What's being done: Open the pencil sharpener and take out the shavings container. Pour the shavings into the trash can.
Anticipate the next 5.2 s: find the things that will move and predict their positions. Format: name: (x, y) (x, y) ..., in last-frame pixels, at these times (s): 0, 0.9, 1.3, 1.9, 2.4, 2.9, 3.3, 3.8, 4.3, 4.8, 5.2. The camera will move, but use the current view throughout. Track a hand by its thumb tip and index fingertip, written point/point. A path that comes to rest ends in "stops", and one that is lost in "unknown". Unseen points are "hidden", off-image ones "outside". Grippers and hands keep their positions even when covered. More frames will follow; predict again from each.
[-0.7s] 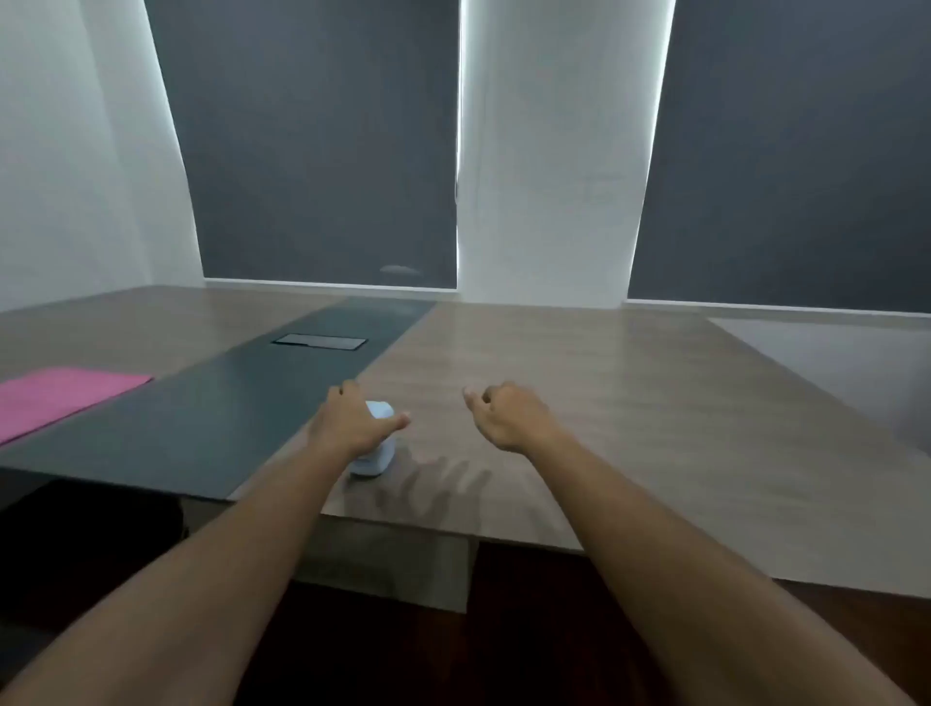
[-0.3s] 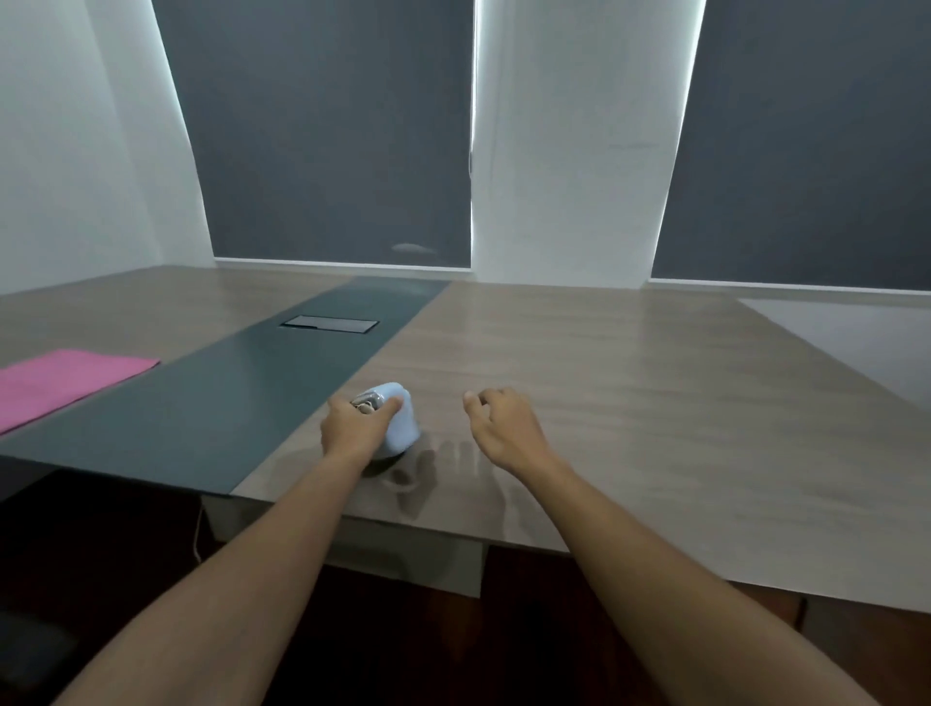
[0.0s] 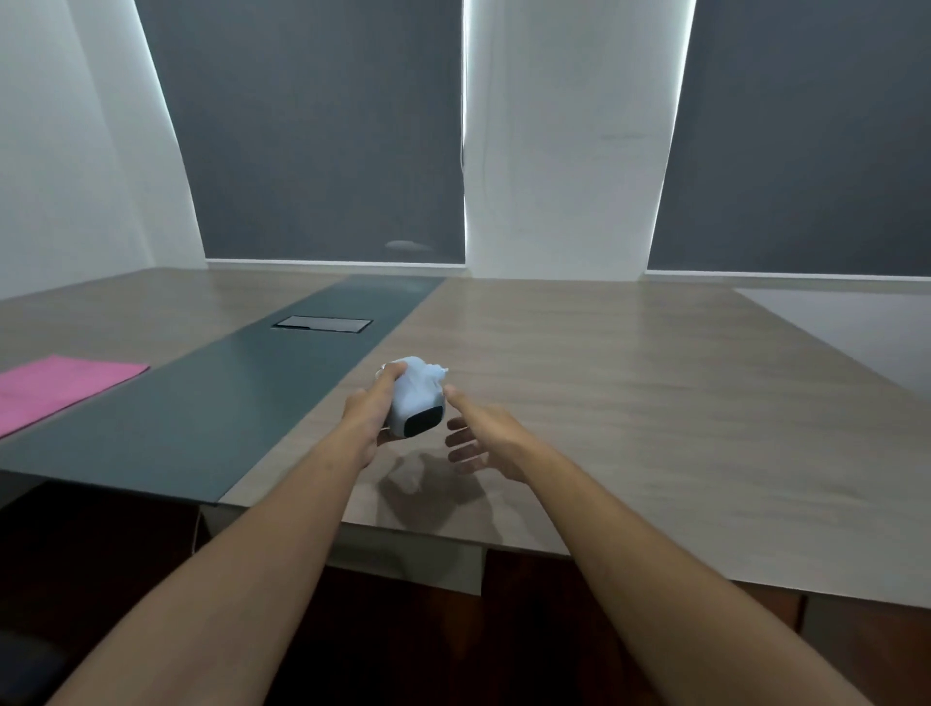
light blue pencil sharpener: (415, 397) (468, 388) (482, 416) (503, 431) stops
translucent blue shavings container: hidden (518, 400) (561, 415) (701, 434) outside outside outside outside outside outside outside
left hand: (407, 365)/(406, 384) (467, 363)/(462, 369) (495, 410)/(463, 393) (578, 355)/(533, 334) outside outside outside outside outside outside outside
right hand: (446, 387)/(447, 428) (530, 384)/(527, 396) (573, 414)/(575, 409) (726, 446)/(728, 423) outside outside outside outside outside outside outside

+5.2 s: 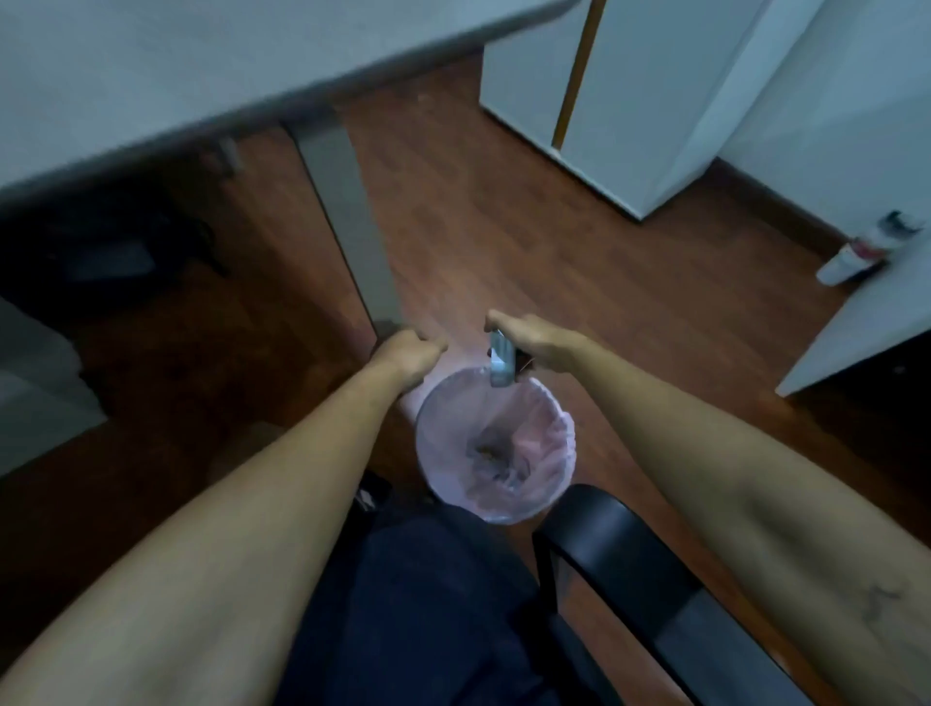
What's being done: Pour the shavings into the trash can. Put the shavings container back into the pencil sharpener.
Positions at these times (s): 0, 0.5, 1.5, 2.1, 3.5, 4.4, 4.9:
translucent blue shavings container: (502, 358) (452, 199) outside outside hidden hidden hidden
left hand: (444, 340)/(437, 356) (353, 203)/(342, 232) unknown
right hand: (481, 329)/(491, 353) (435, 131)/(400, 220) outside outside unknown

